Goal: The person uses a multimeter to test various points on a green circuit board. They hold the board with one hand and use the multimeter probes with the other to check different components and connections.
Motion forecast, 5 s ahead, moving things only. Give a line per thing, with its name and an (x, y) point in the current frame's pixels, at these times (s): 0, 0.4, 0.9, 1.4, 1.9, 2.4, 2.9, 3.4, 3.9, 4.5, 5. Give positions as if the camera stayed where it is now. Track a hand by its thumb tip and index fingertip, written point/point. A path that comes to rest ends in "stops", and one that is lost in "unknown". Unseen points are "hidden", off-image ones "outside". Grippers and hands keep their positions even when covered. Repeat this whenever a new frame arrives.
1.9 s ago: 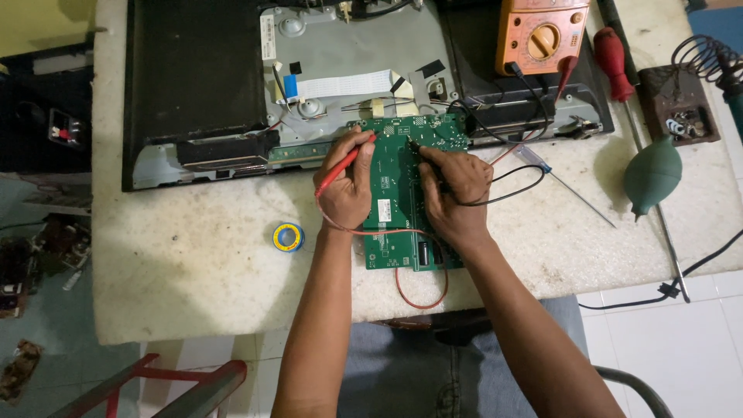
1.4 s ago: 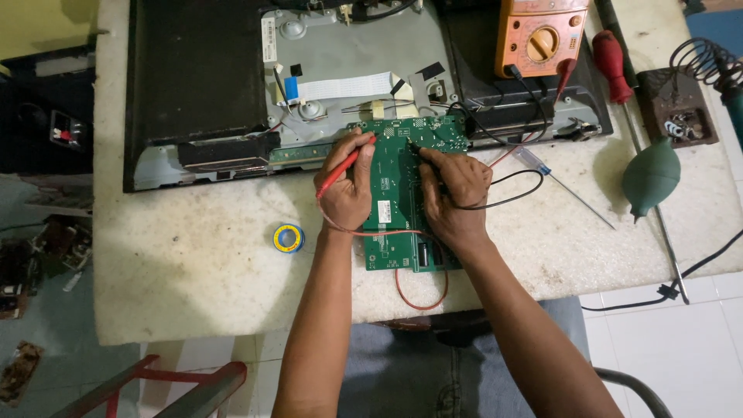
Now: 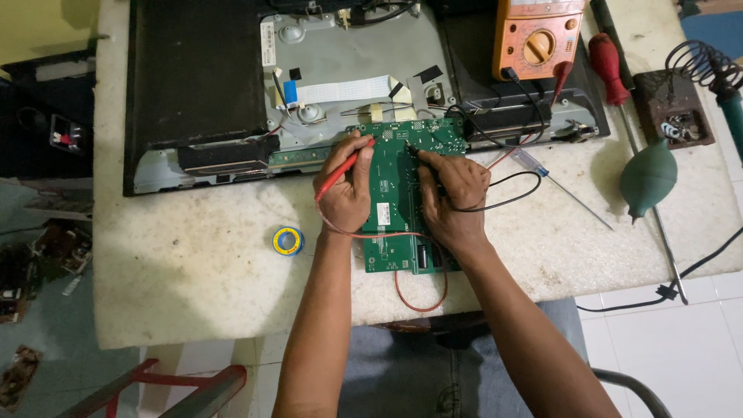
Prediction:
green circuit board: (410, 195) (410, 195) (410, 195) (410, 195) (413, 199) (406, 222) (449, 190) (451, 156) (446, 96) outside outside
red multimeter probe: (341, 168) (343, 168) (338, 170) (315, 172) (321, 183) (318, 263) (492, 283) (383, 288) (317, 166) (294, 56) (283, 75)
black multimeter probe: (431, 171) (432, 170) (464, 170) (533, 187) (487, 211) (474, 239) hidden hidden hidden (450, 13) (446, 51)
left hand: (367, 148)/(367, 139) (368, 148)/(367, 139) (367, 147)/(365, 139) (322, 144)/(325, 135) (331, 154)/(335, 148) (372, 206)/(357, 203) (554, 259)/(541, 216) (435, 287)/(429, 263) (348, 133)/(334, 106) (320, 13)/outside (312, 29)/(301, 23)
right hand: (423, 169)/(419, 155) (423, 169)/(419, 154) (460, 170)/(452, 146) (560, 189)/(537, 185) (462, 221)/(470, 200) (449, 241)/(451, 211) (529, 237)/(488, 220) (527, 185)/(491, 169) (546, 89)/(518, 70) outside (422, 29)/(433, 16)

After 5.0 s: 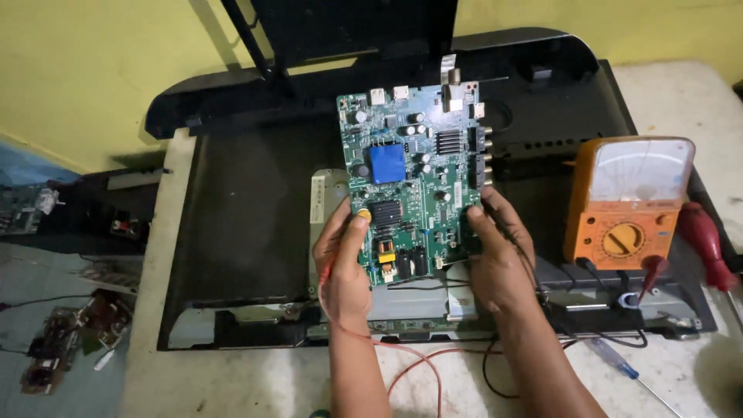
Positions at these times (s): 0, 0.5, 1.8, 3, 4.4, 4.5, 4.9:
left hand: (363, 223)/(353, 202) (358, 223)/(349, 200) (364, 233)/(352, 204) (364, 237)/(354, 202) stops
right hand: (479, 208)/(490, 189) (481, 210)/(490, 187) (473, 217)/(489, 182) stops

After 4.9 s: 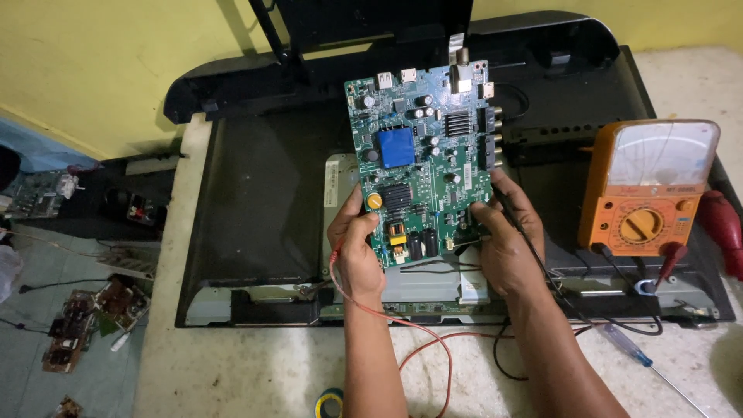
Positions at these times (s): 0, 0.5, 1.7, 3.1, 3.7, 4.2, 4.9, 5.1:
right hand: (486, 207)/(501, 169) (489, 212)/(504, 168) (489, 200)/(502, 166) (484, 200)/(499, 168) (486, 202)/(498, 171) (477, 201)/(491, 166) (473, 209)/(484, 167) (480, 207)/(493, 164)

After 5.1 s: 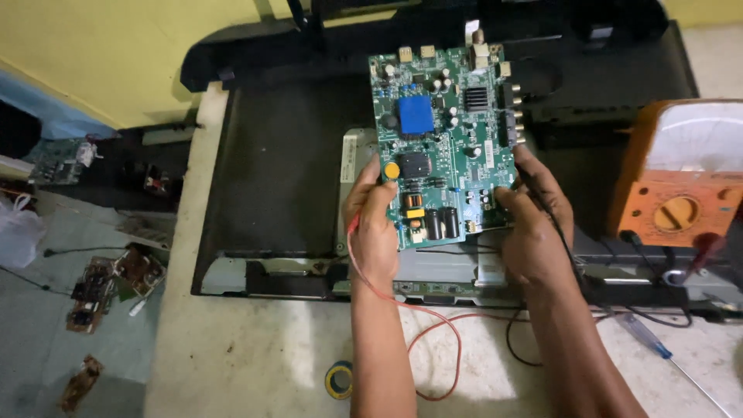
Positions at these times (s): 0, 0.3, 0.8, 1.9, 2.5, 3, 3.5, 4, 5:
green circuit board: (442, 144) (470, 207) (489, 314) (482, 326) stops
red multimeter probe: (354, 221) (347, 308) (407, 363) (372, 394) (363, 392) (365, 390) stops
black multimeter probe: (536, 194) (607, 296) (566, 380) (579, 391) outside outside outside stops
left hand: (387, 193)/(382, 156) (393, 285)/(383, 232) (426, 351)/(422, 315) (398, 381)/(394, 360) (392, 388)/(391, 374) (398, 390)/(392, 375) stops
right hand: (504, 187)/(520, 143) (554, 287)/(580, 234) (540, 379)/(566, 337) (551, 379)/(559, 363) outside outside outside stops

